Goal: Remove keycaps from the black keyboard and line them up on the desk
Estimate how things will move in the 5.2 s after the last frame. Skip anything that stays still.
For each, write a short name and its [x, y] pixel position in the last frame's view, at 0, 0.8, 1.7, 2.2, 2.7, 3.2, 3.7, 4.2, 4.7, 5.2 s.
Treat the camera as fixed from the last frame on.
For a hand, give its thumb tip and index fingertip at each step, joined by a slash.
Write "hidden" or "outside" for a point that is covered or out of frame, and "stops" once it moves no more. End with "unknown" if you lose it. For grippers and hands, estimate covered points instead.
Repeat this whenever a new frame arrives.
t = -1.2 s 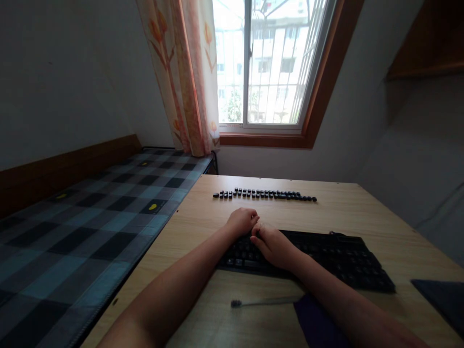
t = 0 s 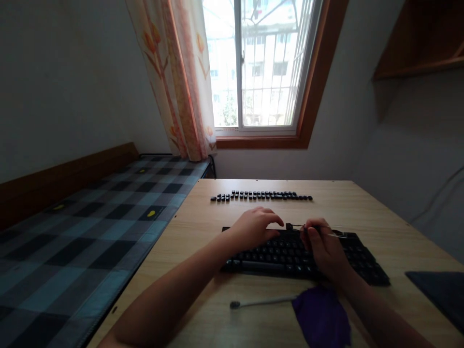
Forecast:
wire keycap puller: [316, 230] [315, 246] [317, 237] [318, 236] [317, 234] [313, 234] [278, 228] [269, 223] [262, 231] [264, 229]
black keycap: [289, 227] [290, 237] [239, 213] [233, 204] [230, 198] stops
left hand: [279, 234]/[284, 227] [286, 242]/[288, 236] [239, 213]/[239, 212] [233, 205]/[234, 203] [230, 200]/[231, 199] [240, 193]/[240, 195] [262, 220]/[260, 225] [266, 221]/[259, 227] [262, 222]/[258, 227] [262, 221]/[258, 227]
right hand: [307, 229]/[304, 231] [303, 243]/[299, 245] [303, 237]/[300, 241] [305, 236]/[302, 241] [305, 236]/[302, 241] [300, 236]/[299, 240] [270, 229]/[269, 235] [263, 225]/[261, 231] [258, 240]/[258, 241] [261, 236]/[261, 239]

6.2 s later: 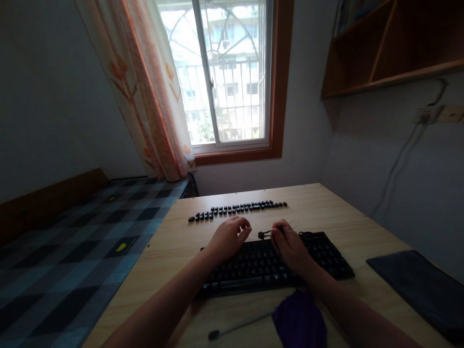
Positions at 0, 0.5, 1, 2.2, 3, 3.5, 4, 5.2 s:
wire keycap puller: [280, 230] [279, 243] [282, 243] [278, 247] [275, 242] [252, 237] [246, 246] [285, 249]
black keycap: [261, 235] [261, 245] [225, 215] [215, 217] stops
left hand: [249, 230]/[249, 230] [255, 251]/[260, 250] [224, 219]/[226, 217] [215, 221]/[216, 216] [224, 213]/[227, 215] [246, 237]/[245, 243] [246, 237]/[246, 242] [261, 250]/[265, 247]
right hand: [273, 229]/[273, 234] [270, 243]/[269, 248] [272, 243]/[271, 246] [270, 247]/[270, 249] [265, 246]/[265, 250] [245, 240]/[247, 246] [243, 256]/[245, 259] [275, 248]/[274, 251]

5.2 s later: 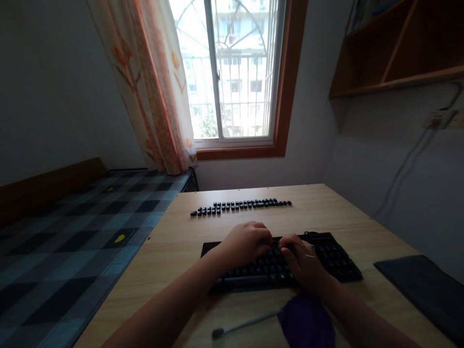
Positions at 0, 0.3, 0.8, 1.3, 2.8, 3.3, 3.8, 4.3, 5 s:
wire keycap puller: [294, 248] [294, 247] [298, 236] [308, 233] [266, 238] [257, 246] [280, 236] [289, 237] [289, 243]
black keycap: [273, 243] [271, 242] [226, 221] [222, 219] [224, 212] stops
left hand: [269, 248]/[272, 246] [267, 247]/[271, 247] [226, 223]/[229, 222] [221, 219]/[223, 219] [255, 233]/[257, 237] [255, 234]/[258, 237] [254, 233]/[257, 237] [269, 239]/[274, 235] [263, 244]/[267, 239]
right hand: [285, 247]/[282, 250] [284, 247]/[282, 250] [290, 236]/[290, 238] [298, 232]/[297, 235] [259, 239]/[259, 245] [254, 253]/[255, 257] [276, 235]/[275, 240] [282, 237]/[279, 240] [281, 242]/[278, 245]

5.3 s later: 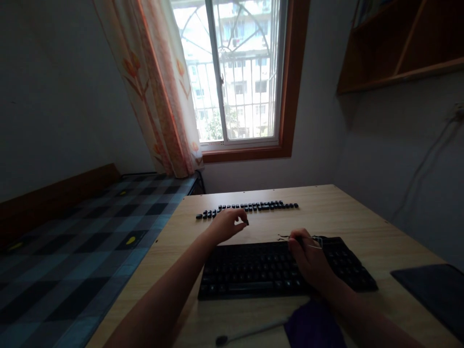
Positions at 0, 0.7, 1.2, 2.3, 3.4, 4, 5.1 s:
wire keycap puller: [300, 240] [297, 245] [296, 244] [280, 241] [289, 239] [296, 242] [303, 238]
black keycap: [246, 223] [233, 226] [232, 214] stops
black keycap: hidden hidden hidden hidden [267, 250] [277, 240] [250, 215]
left hand: [245, 226]/[246, 226] [232, 225]/[233, 225] [231, 216]/[233, 215] [261, 234]/[263, 236] [259, 236]/[264, 238] [276, 241]/[281, 242] [248, 220]/[253, 218]
right hand: [291, 240]/[289, 244] [287, 242]/[285, 244] [288, 241]/[285, 244] [271, 244]/[272, 251] [280, 239]/[280, 247] [288, 241]/[285, 247] [296, 233]/[294, 241]

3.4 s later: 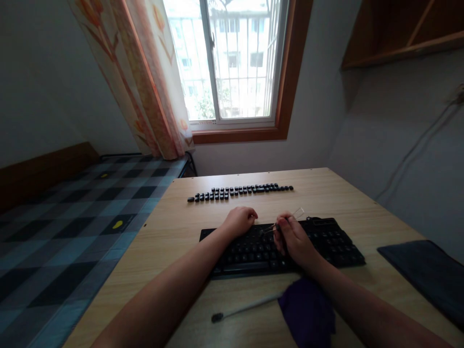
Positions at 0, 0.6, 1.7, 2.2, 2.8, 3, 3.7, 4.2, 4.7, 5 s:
wire keycap puller: [285, 221] [292, 225] [299, 220] [297, 221] [297, 222] [297, 222] [299, 222] [278, 224] stops
black keycap: [262, 233] [273, 223] [244, 198] [230, 192] [232, 199] stops
left hand: [253, 218]/[258, 220] [272, 223]/[276, 225] [243, 203]/[247, 200] [229, 195]/[232, 191] [232, 200]/[233, 200] [231, 199]/[232, 198] [240, 192]/[240, 190] [259, 215]/[260, 219] stops
right hand: [276, 222]/[275, 229] [285, 224]/[281, 229] [293, 215]/[289, 223] [290, 218]/[288, 227] [290, 219]/[288, 225] [290, 219]/[288, 225] [289, 219]/[286, 226] [275, 229]/[269, 233] [275, 228]/[274, 236] [274, 227]/[273, 235]

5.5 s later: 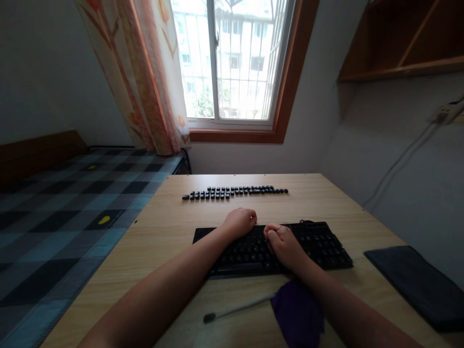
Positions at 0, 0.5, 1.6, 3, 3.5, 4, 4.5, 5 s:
wire keycap puller: [272, 230] [274, 230] [282, 239] [245, 201] [241, 197] [248, 188] [286, 226] [285, 222]
black keycap: hidden hidden [257, 228] [234, 203] [231, 198] stops
left hand: [254, 219]/[255, 223] [255, 218]/[253, 223] [249, 222]/[252, 228] [232, 218]/[230, 225] stops
right hand: [268, 233]/[267, 242] [273, 229]/[272, 237] [276, 232]/[272, 243] [235, 205]/[234, 203] [233, 201]/[231, 200] [241, 184]/[240, 190] [277, 219]/[275, 225] [274, 217]/[276, 231]

